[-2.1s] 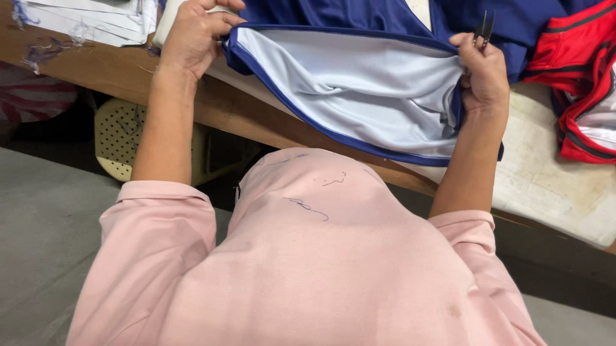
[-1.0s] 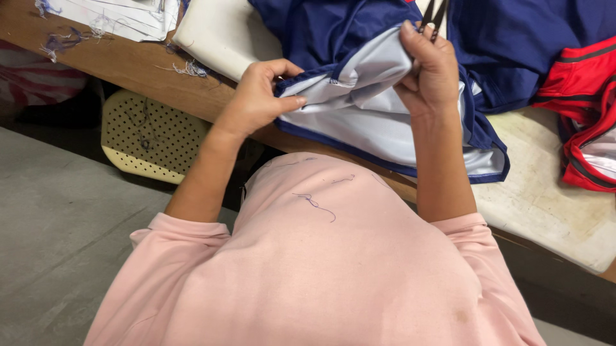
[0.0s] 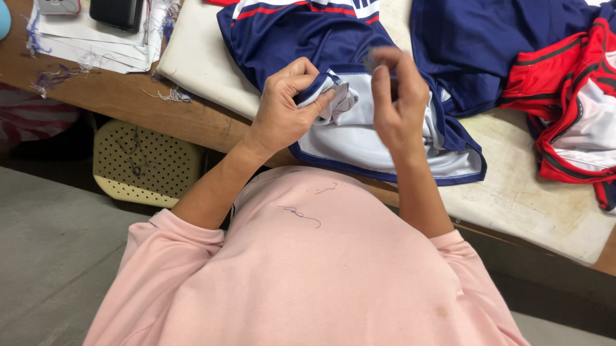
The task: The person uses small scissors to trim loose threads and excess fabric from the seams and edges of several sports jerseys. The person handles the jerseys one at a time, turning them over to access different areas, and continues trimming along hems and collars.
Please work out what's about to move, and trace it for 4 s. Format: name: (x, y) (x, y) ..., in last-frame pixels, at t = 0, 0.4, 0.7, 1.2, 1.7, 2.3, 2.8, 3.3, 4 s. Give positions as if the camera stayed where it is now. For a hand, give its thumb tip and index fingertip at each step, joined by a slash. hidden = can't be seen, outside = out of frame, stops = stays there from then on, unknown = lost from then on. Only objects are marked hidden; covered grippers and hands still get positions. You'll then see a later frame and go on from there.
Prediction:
small dark thread snips: (383, 73) (357, 94) (358, 92) (364, 94) (365, 95) (371, 91) (377, 94) (363, 108) (359, 103)
left hand: (335, 94)/(331, 96) (339, 91)/(330, 97) (342, 92)/(328, 101) (343, 92)/(328, 103) (344, 94)/(329, 104) (338, 106)/(342, 93) (343, 106)/(345, 104) (344, 104)/(346, 102) (342, 101)/(345, 97)
right hand: (370, 69)/(372, 60) (349, 95)/(366, 93) (352, 92)/(367, 92) (353, 95)/(370, 93) (354, 95)/(372, 92) (353, 93)/(353, 93) (362, 90)/(360, 85) (353, 108)/(360, 109) (351, 103)/(368, 101)

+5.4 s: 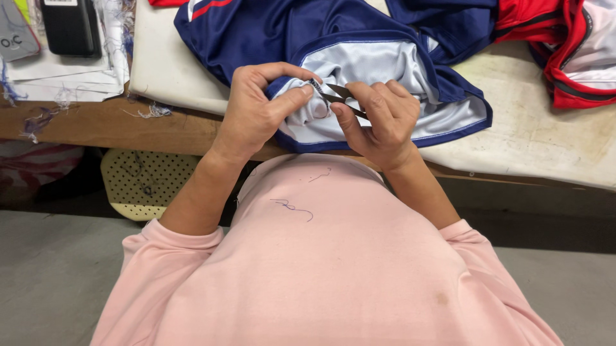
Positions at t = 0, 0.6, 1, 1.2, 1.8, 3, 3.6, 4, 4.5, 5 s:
navy, white and red sports jersey: (322, 37) (317, 40) (316, 40) (318, 42) (292, 48) (310, 41) (305, 33) (302, 26) stops
small dark thread snips: (345, 99) (336, 97) (337, 97) (339, 97) (497, 89) (499, 117) (467, 111) (487, 97) (443, 111) (445, 110)
left hand: (310, 90)/(319, 82) (313, 94)/(320, 87) (312, 94)/(320, 89) (316, 95)/(323, 91) outside (432, 137)/(445, 127) (436, 104)/(435, 107) (429, 93)/(430, 67) stops
right hand: (331, 98)/(347, 86) (330, 97)/(345, 88) (329, 98)/(344, 87) (329, 99)/(343, 87) (473, 82)/(496, 83) (487, 126)/(474, 133) (447, 96)/(453, 103) (474, 91)/(465, 95) (433, 105)/(439, 112) (436, 104)/(440, 112)

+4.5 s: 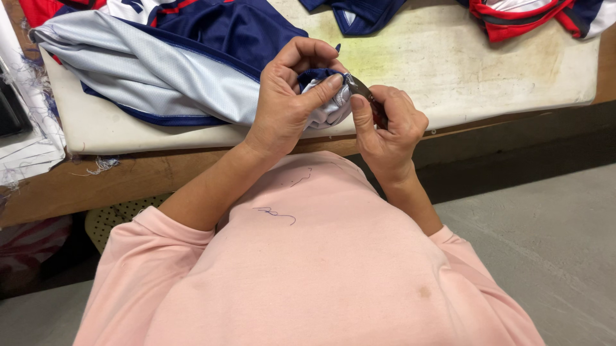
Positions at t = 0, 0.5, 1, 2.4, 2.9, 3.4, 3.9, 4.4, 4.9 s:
navy, white and red sports jersey: (188, 56) (187, 55) (187, 59) hidden (204, 62) (195, 23) (251, 49) (225, 62) outside
small dark thread snips: (366, 96) (369, 94) (369, 93) (402, 22) (291, 87) (353, 70) outside outside outside
right hand: (353, 94)/(364, 97) (356, 91)/(366, 97) (354, 90)/(365, 96) (375, 18)/(375, 22) (281, 94)/(278, 87) (342, 78)/(334, 51) outside outside outside

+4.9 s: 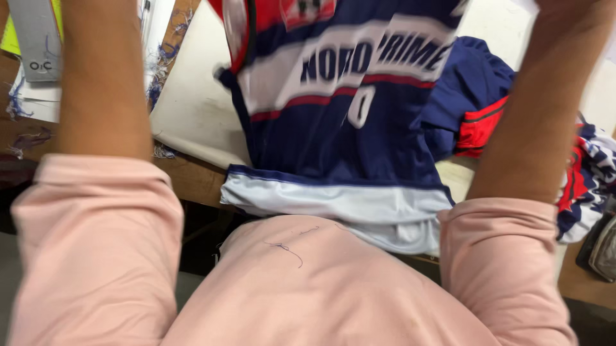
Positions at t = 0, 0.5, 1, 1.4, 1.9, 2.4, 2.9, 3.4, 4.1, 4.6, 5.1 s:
navy, white and red sports jersey: (342, 96) (408, 140) (318, 127) (317, 130) (325, 140) (314, 131) (326, 141) (331, 144) stops
small dark thread snips: (348, 81) (366, 138) (384, 198) (414, 196) (406, 142) (428, 149) (429, 155) (427, 175) (436, 166) (429, 172) (428, 171)
left hand: (250, 18)/outside (268, 189)/(298, 183) (263, 200)/(248, 180) (257, 192)/(238, 169) (299, 184)/(300, 168) (390, 147)/(389, 137) (408, 177)/(400, 171) (407, 166)/(404, 163) (410, 166)/(413, 163) (412, 167)/(419, 160) (413, 166)/(419, 159)
right hand: (450, 15)/outside (524, 170)/(522, 152) (372, 203)/(384, 192) (401, 194)/(404, 193) (397, 138)/(403, 138) (408, 156)/(406, 149) (411, 165)/(408, 160) (422, 169)/(422, 172) (436, 165)/(434, 160) (422, 171)/(431, 169) (422, 169)/(431, 168)

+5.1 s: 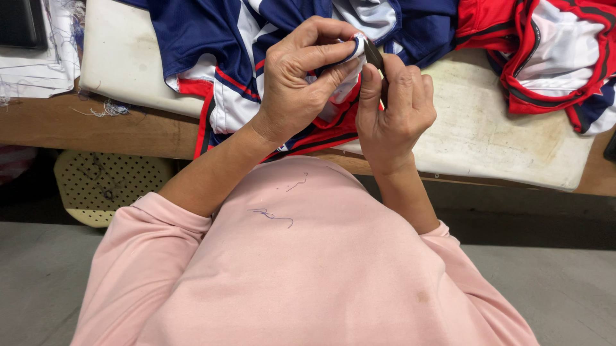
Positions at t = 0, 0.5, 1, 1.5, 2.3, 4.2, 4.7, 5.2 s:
navy, white and red sports jersey: (248, 53) (249, 49) (251, 47) (251, 48) (247, 40) (256, 57) (256, 57) (264, 43)
small dark thread snips: (377, 63) (372, 60) (374, 63) (376, 55) (395, 29) (381, 61) (398, 66) (288, 111)
left hand: (358, 62)/(362, 49) (353, 61)/(357, 50) (354, 63)/(357, 52) (340, 65)/(339, 47) (323, 55)/(328, 29) (155, 39)/(142, 28) (200, 104)/(195, 94) (197, 46)/(199, 43)
right hand: (368, 63)/(380, 59) (367, 63)/(381, 60) (367, 65)/(377, 68) (376, 59)/(372, 55) (374, 37)/(375, 45) (353, 56)/(376, 46) (403, 70)/(400, 61) (281, 119)/(275, 111)

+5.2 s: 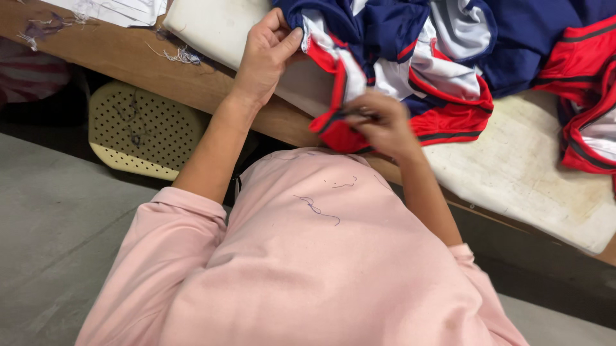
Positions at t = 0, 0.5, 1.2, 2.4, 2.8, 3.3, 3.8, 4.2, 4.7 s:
navy, white and red sports jersey: (385, 48) (393, 54) (405, 47) (405, 46) (402, 45) (406, 49) (411, 50) stops
small dark thread snips: (361, 115) (495, 92) (429, 70) (408, 78) (410, 102) (414, 82) (420, 82) (444, 68) (396, 92)
left hand: (301, 30)/(303, 28) (335, 56)/(348, 33) (360, 73)/(377, 52) (354, 68)/(375, 39) (352, 69)/(363, 30) (372, 74)/(373, 70) (378, 86)/(377, 79) stops
right hand: (350, 121)/(349, 112) (483, 80)/(478, 86) (416, 61)/(411, 60) (398, 82)/(409, 77) (378, 110)/(395, 91) (393, 83)/(395, 78) (395, 79)/(400, 70) (423, 65)/(417, 70) (395, 93)/(391, 100)

